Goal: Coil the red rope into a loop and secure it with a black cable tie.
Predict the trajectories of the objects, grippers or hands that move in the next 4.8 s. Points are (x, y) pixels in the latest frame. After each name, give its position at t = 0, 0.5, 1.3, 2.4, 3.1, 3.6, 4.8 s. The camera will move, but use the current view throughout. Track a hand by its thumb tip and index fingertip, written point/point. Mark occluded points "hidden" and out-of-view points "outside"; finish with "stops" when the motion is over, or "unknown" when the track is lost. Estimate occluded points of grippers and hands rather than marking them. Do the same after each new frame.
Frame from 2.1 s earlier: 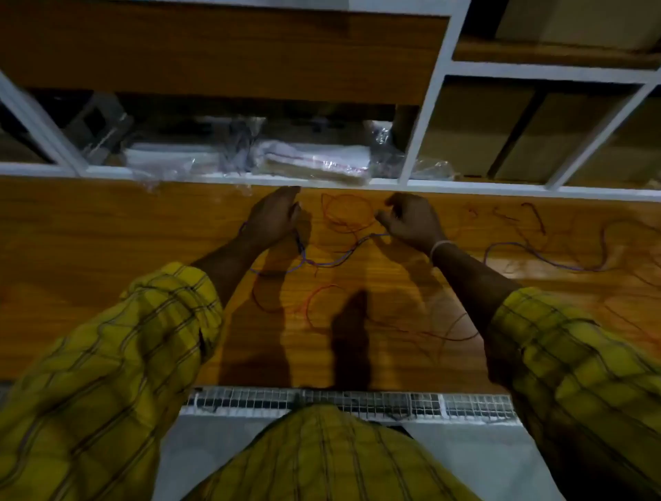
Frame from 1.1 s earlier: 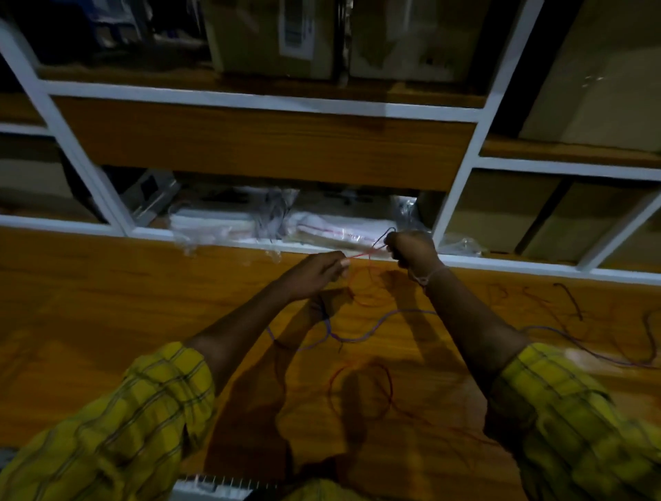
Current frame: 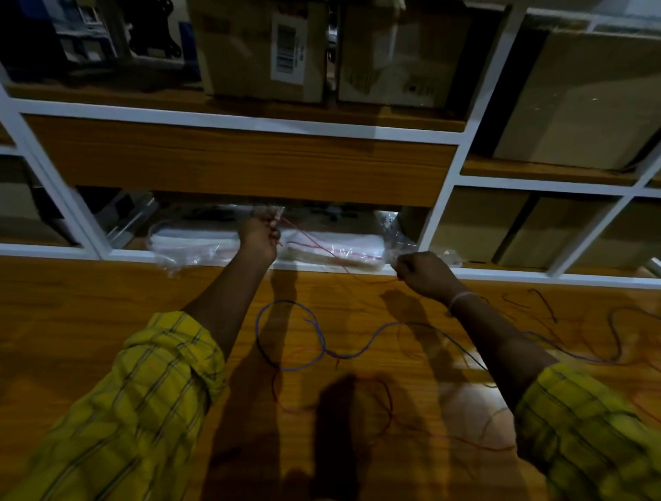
red rope: (328, 251) (358, 244) (328, 237) (340, 240) (343, 239) (368, 262) (379, 253)
left hand: (269, 217)/(271, 215) (350, 241)/(357, 256) (290, 216)/(290, 220) (320, 223)/(320, 227) (340, 208)/(350, 217) (368, 241)/(369, 256) (378, 237)/(381, 251)
right hand: (394, 264)/(401, 278) (378, 230)/(376, 246) (419, 283)/(422, 288) (425, 248)/(428, 263) (382, 264)/(380, 275) (404, 239)/(409, 256) (401, 246)/(408, 250)

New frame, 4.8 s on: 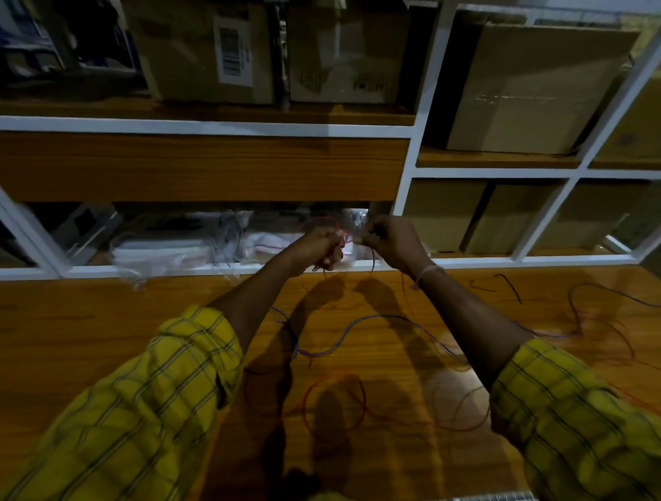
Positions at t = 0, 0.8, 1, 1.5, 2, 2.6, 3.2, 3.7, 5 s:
red rope: (341, 248) (301, 231) (314, 229) (350, 240) (313, 250) (326, 233) (349, 254) (295, 228) (341, 254)
left hand: (339, 233)/(342, 246) (272, 228)/(276, 225) (287, 217)/(299, 222) (348, 226)/(351, 239) (304, 222)/(303, 234) (301, 217)/(312, 225) (349, 230)/(347, 247) (270, 221)/(278, 223) (337, 219)/(335, 236)
right hand: (360, 240)/(367, 243) (414, 270)/(412, 271) (388, 277)/(380, 275) (373, 228)/(378, 238) (431, 224)/(431, 235) (394, 268)/(391, 270) (396, 228)/(404, 240) (442, 240)/(442, 252) (417, 223)/(418, 237)

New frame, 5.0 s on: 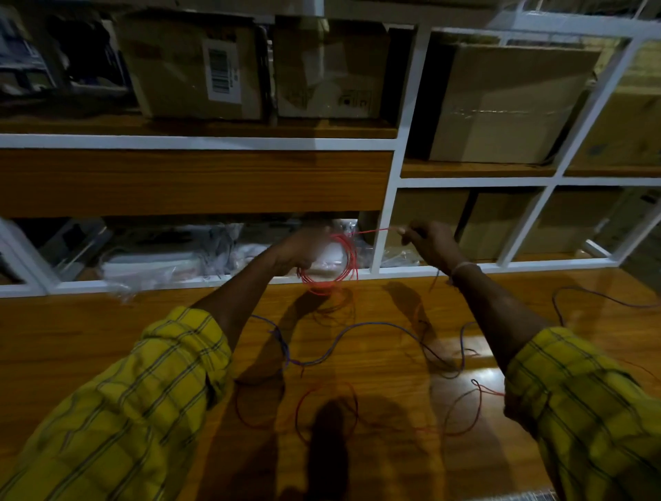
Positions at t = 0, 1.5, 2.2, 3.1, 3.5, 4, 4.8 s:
red rope: (329, 262) (340, 277) (342, 257) (332, 236) (348, 247) (355, 268) (370, 251)
left hand: (325, 228)/(323, 245) (342, 239)/(339, 259) (332, 223)/(335, 235) (317, 211)/(332, 218) (350, 228)/(355, 240) (358, 234)/(353, 247) (353, 227)/(353, 237)
right hand: (402, 231)/(404, 244) (388, 237)/(392, 249) (419, 265)/(413, 273) (355, 262)/(355, 266) (377, 231)/(375, 237) (363, 267)/(366, 228) (392, 241)/(390, 237)

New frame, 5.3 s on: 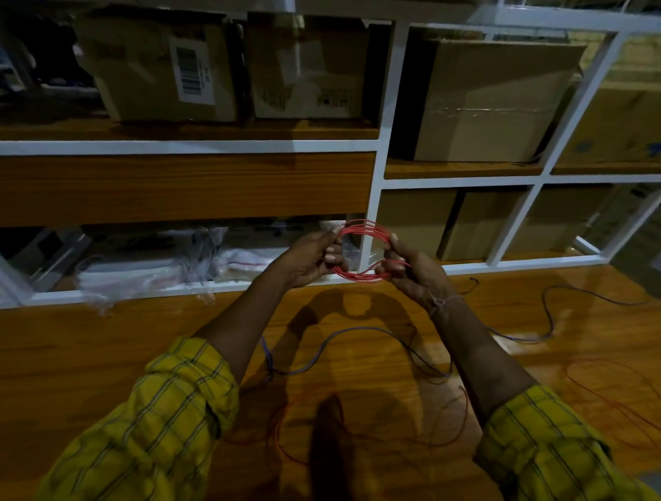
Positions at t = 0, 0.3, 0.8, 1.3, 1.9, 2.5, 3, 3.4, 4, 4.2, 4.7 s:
red rope: (364, 251) (369, 253) (385, 253) (398, 267) (414, 295) (418, 301) (427, 288) (428, 287) (445, 280) (446, 284) (453, 287)
black cable tie: (473, 286) (473, 286) (473, 286) (473, 286) (473, 286) (473, 286) (473, 286) (470, 291) (489, 300) (497, 299) (492, 282)
left hand: (338, 230)/(339, 242) (344, 231)/(345, 244) (364, 228)/(364, 242) (381, 238)/(383, 250) (401, 269)/(403, 280) (404, 270)/(404, 284) (410, 260)/(417, 272) (407, 259)/(415, 271) (425, 255)/(434, 267) (427, 257)/(435, 268) (438, 258)/(440, 272)
right hand: (391, 239)/(385, 248) (386, 245)/(383, 249) (405, 238)/(390, 248) (419, 248)/(408, 262) (435, 284)/(433, 293) (437, 296)/(433, 298) (489, 297)/(484, 291) (480, 294)/(476, 285) (502, 300)/(505, 291) (503, 311)/(507, 302) (489, 283)/(488, 286)

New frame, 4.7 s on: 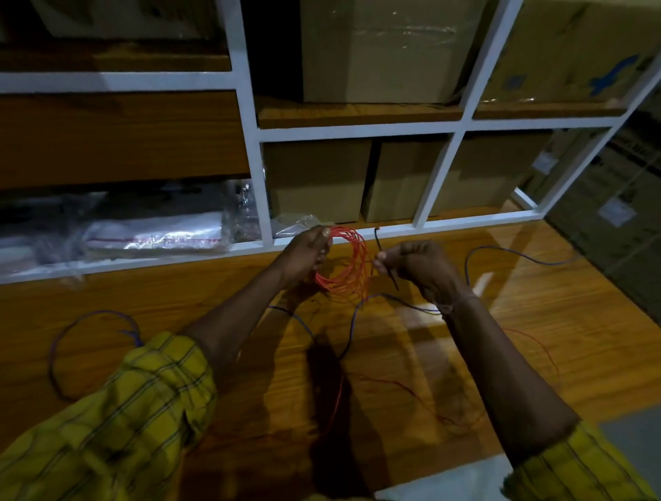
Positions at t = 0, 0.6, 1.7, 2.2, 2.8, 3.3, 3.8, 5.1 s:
red rope: (344, 262) (346, 256) (353, 254) (350, 250) (355, 249) (352, 247) (351, 246) (347, 248)
black cable tie: (384, 257) (354, 249) (364, 233) (359, 225) (372, 209) (359, 228) (358, 225) (355, 220)
left hand: (328, 228)/(330, 245) (338, 225)/(339, 244) (349, 221)/(353, 235) (345, 217)/(346, 227) (346, 215)/(350, 224) (347, 214)/(349, 221) stops
right hand: (381, 258)/(379, 261) (358, 258)/(356, 264) (370, 232)/(371, 237) (367, 230)/(368, 232) (373, 216)/(363, 215) (366, 227)/(359, 236) stops

